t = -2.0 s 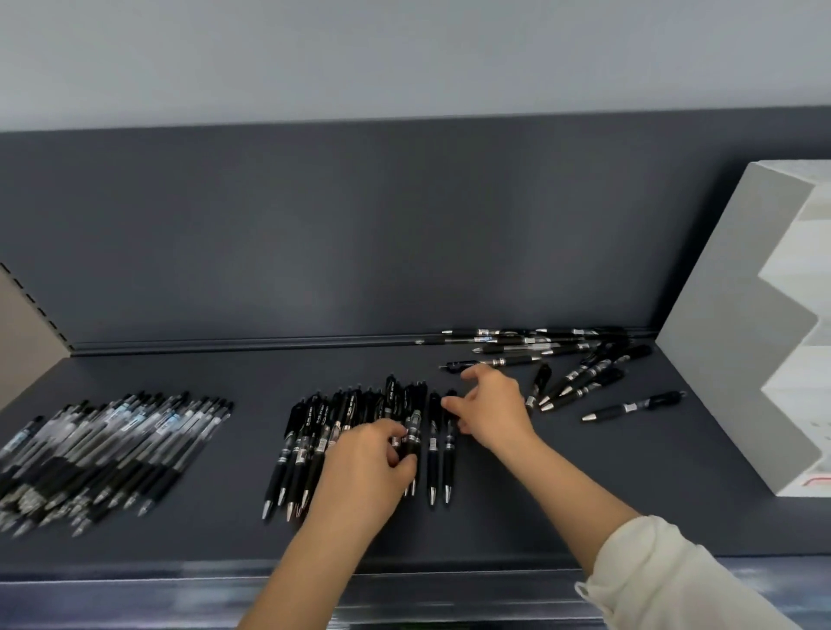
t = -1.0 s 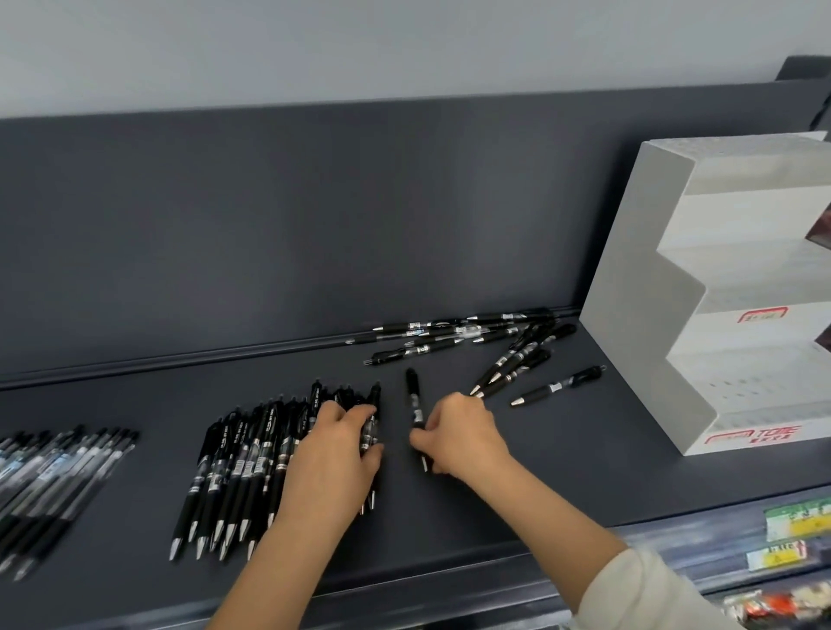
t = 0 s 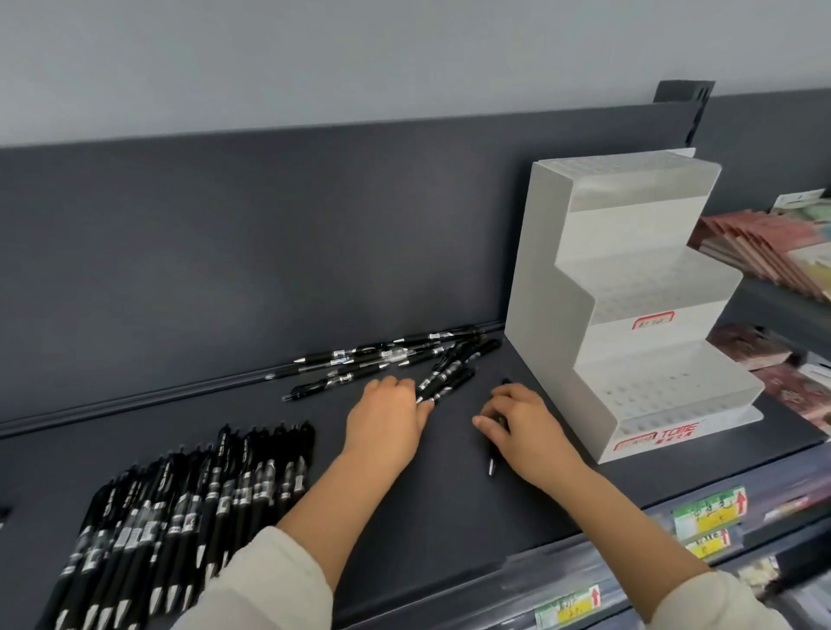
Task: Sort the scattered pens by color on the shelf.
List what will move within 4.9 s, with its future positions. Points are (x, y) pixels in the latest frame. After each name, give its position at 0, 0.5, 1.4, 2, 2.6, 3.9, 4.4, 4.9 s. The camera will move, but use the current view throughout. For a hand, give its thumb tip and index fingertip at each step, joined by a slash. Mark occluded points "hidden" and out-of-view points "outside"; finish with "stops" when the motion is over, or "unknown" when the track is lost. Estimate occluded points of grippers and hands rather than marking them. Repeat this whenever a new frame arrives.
black pen: (497, 431) (501, 433) (498, 436) (409, 449) (392, 434) (365, 437) (365, 464) (368, 463)
small bunch of black pens: (443, 377) (435, 391) (391, 434) (374, 449) (371, 431) (340, 442) (343, 475) (342, 476)
black pen: (470, 357) (470, 357) (470, 357) (470, 357) (459, 392) hidden hidden hidden
black pen: hidden (441, 349) (441, 349) (441, 349) (441, 349) (430, 352) (422, 367) (417, 432)
left hand: (430, 396)/(410, 387) (418, 403)/(412, 396) (438, 413)/(419, 401) (377, 419)/(349, 396) (402, 446)/(366, 396) (382, 454)/(387, 446) (362, 427)/(368, 415) (294, 396)/(292, 382)
right hand: (475, 415)/(481, 415) (481, 419)/(487, 417) (480, 422)/(495, 380) (402, 420)/(412, 396) (474, 386)/(453, 385) (436, 367)/(426, 341) (443, 365)/(432, 361) (461, 438)/(419, 425)

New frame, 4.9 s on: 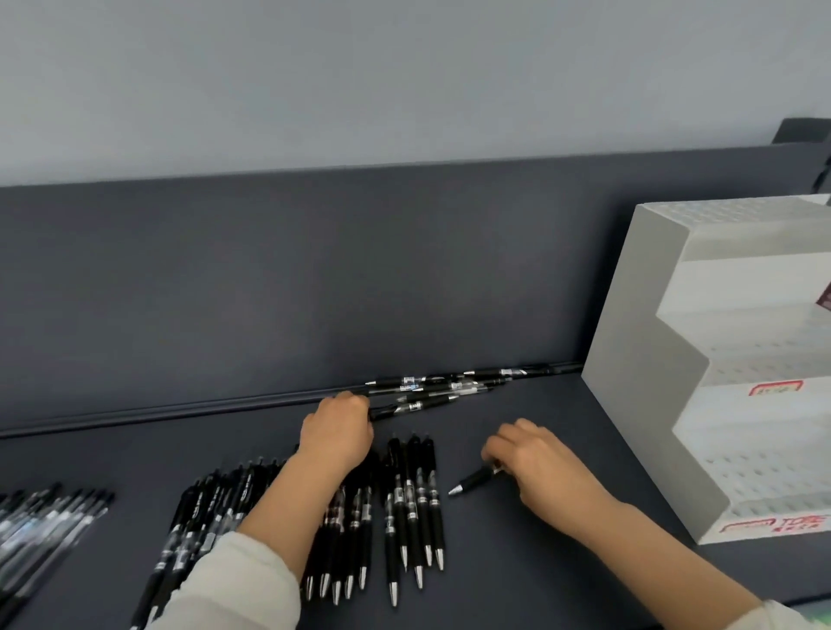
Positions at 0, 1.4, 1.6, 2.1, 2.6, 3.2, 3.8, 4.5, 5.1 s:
black pen: (509, 372) (506, 372) (506, 372) (516, 388) (526, 403) (508, 421) (443, 499) (451, 496) hidden
black pen: (410, 381) (410, 381) (410, 381) (410, 381) (423, 379) (401, 379) (371, 504) hidden hidden
black pen: hidden (456, 387) (456, 387) (456, 387) (456, 387) (456, 387) (456, 387) (473, 405) (468, 460)
transparent pen: (387, 390) (387, 390) (387, 390) (384, 389) (406, 386) (398, 387) (379, 398) (391, 394) (434, 397)
left hand: (364, 419)/(361, 404) (414, 432)/(405, 410) (414, 420)/(403, 397) (370, 398)/(364, 383) (395, 379)/(404, 366) (386, 385)/(385, 377) (393, 495)/(390, 465) (362, 405)/(355, 391) (395, 398)/(397, 391)
right hand: (534, 488)/(489, 468) (518, 392)/(517, 367) (527, 381)/(523, 356) (538, 394)/(537, 393) (543, 412)/(542, 406) (529, 431)/(512, 416) (442, 467)/(403, 448) (502, 420)/(501, 414) (513, 458)/(507, 449)

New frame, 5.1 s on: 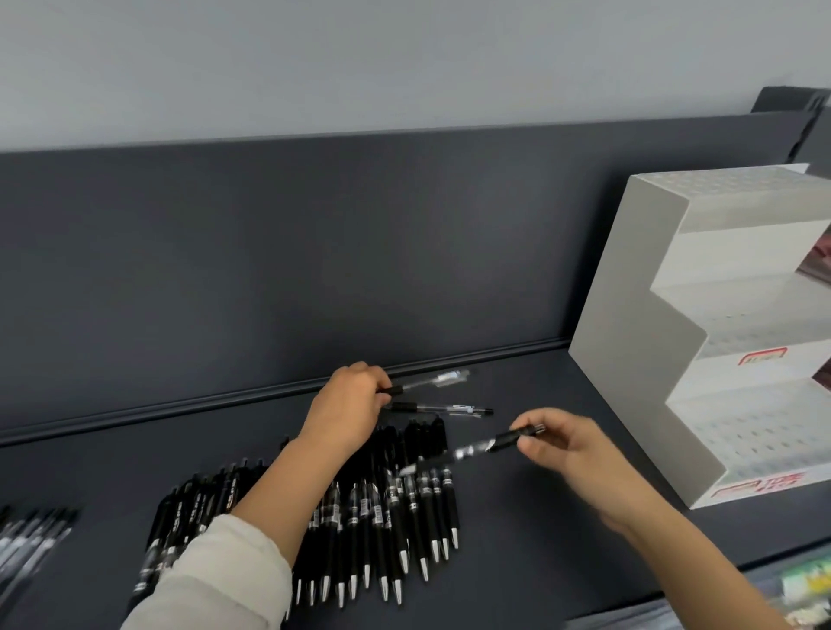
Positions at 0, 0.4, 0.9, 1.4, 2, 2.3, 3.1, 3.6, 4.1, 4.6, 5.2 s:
black pen: (474, 449) (460, 480) (400, 487) (360, 520) (241, 554) hidden hidden hidden hidden hidden hidden
transparent pen: (426, 383) (443, 394) (326, 372) (197, 455) (2, 581) outside hidden hidden hidden hidden hidden
transparent pen: (439, 409) (446, 406) (328, 375) (210, 469) (11, 580) (12, 593) hidden hidden hidden hidden hidden
bunch of transparent pens: hidden hidden hidden hidden hidden hidden (1, 603) (15, 578) outside outside outside
left hand: (385, 386)/(386, 379) (408, 402)/(411, 388) (294, 398)/(295, 392) (163, 494)/(170, 485) outside outside outside outside outside outside outside
right hand: (513, 442)/(508, 433) (499, 458)/(492, 453) (432, 433)/(420, 434) (361, 450)/(354, 438) (262, 499)/(259, 472) (5, 625)/(33, 562) outside/(44, 549) outside/(72, 514) outside/(61, 506) outside/(25, 582) outside/(1, 592)

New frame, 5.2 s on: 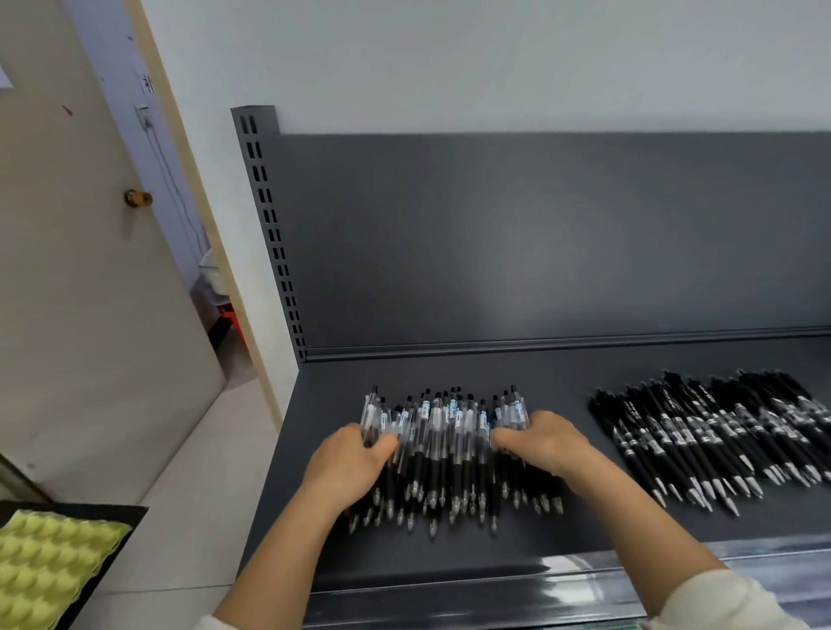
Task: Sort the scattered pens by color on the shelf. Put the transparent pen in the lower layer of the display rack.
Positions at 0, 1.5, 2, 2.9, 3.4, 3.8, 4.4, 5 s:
bunch of transparent pens: (373, 435) (356, 428) (370, 432) outside outside outside outside outside
bunch of transparent pens: (517, 439) (555, 435) (585, 432) outside outside outside outside outside
transparent pen: hidden hidden (551, 421) outside outside outside outside outside
left hand: (392, 428)/(373, 451) (384, 432)/(360, 418) (386, 443)/(372, 428) outside outside outside outside outside
right hand: (492, 431)/(516, 444) (537, 444)/(559, 457) (547, 414)/(562, 445) outside outside outside outside outside

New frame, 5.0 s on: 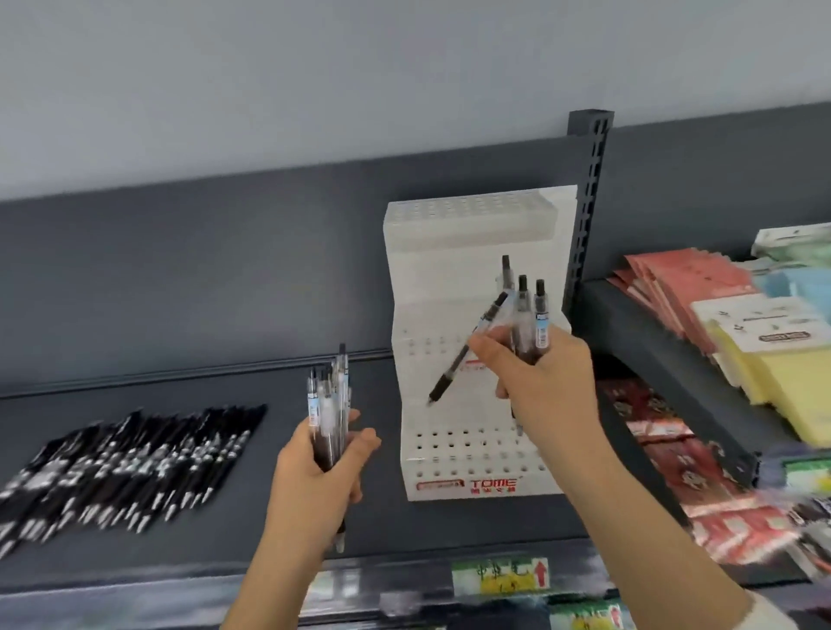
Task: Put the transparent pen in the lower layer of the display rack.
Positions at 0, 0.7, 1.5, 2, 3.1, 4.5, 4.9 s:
bunch of transparent pens: (330, 429) (305, 428) (381, 451) (358, 478) (319, 493) (340, 488) (339, 475)
bunch of transparent pens: (527, 335) (430, 365) (465, 430) (404, 460) hidden hidden hidden
transparent pen: (469, 347) (408, 393) hidden hidden (404, 391) stops
transparent pen: hidden hidden hidden hidden (440, 394) (419, 392) (419, 392)
transparent pen: hidden hidden hidden hidden hidden (368, 450) (386, 434)
left hand: (370, 426)/(360, 412) (345, 421)/(333, 407) (418, 430)/(416, 440) (396, 475)/(393, 437) (351, 471)/(363, 459) (385, 479)/(388, 480) (371, 461)/(390, 454)
right hand: (474, 332)/(478, 346) (401, 373)/(413, 376) (442, 373)/(424, 382) (373, 407)/(353, 419) (445, 354)/(439, 346) (362, 400)/(366, 407) (401, 387)/(394, 394)

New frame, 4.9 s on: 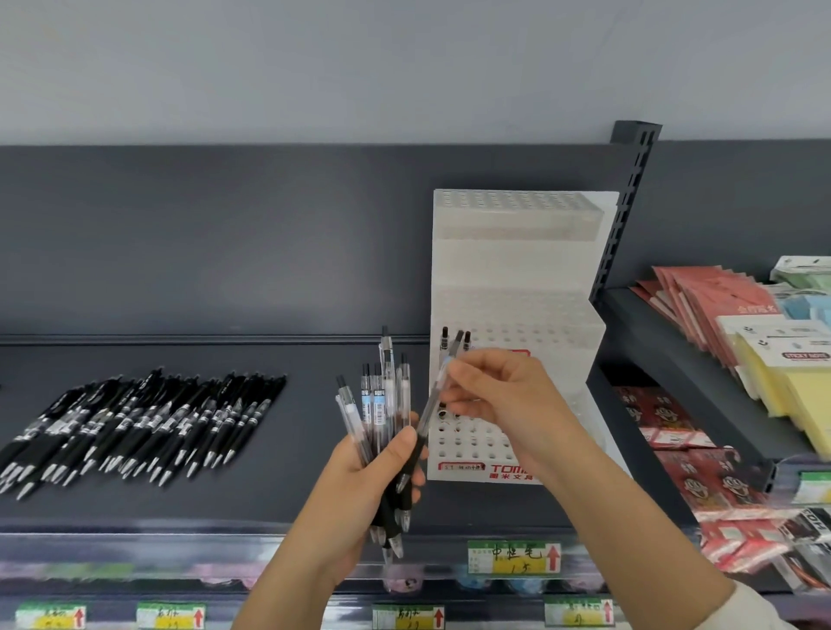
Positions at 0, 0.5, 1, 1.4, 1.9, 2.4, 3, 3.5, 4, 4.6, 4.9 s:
bunch of transparent pens: (382, 442) (367, 439) (375, 439) (406, 445) (399, 445) (380, 438) (404, 443) (414, 455) (382, 436) (413, 443) (419, 444)
transparent pen: (431, 407) (489, 343) (477, 372) stops
transparent pen: hidden hidden (399, 426) (451, 434) (516, 354) (506, 349) (496, 372) stops
transparent pen: hidden hidden hidden hidden hidden (394, 387) (437, 400) (475, 400) (518, 352) (512, 376) (512, 376)
transparent pen: hidden hidden hidden hidden hidden hidden hidden (433, 424) (397, 408) (443, 409) (474, 405)
left hand: (416, 431)/(430, 427) (397, 417)/(407, 406) (409, 425)/(413, 416) (447, 435)/(453, 430) (437, 430)/(445, 420) (417, 422)/(425, 410) (444, 431)/(450, 419) (452, 436)/(461, 435) (410, 402)/(421, 429) (443, 420)/(456, 425) (451, 417)/(468, 414)
right hand: (448, 364)/(441, 370) (499, 320)/(489, 315) (489, 343)/(496, 355) (449, 396)/(448, 400) (519, 341)/(508, 339) (511, 336)/(508, 325) (475, 353)/(475, 355) (488, 377)/(487, 370) (522, 327)/(528, 332) (491, 355)/(488, 354) (484, 372)/(478, 378)

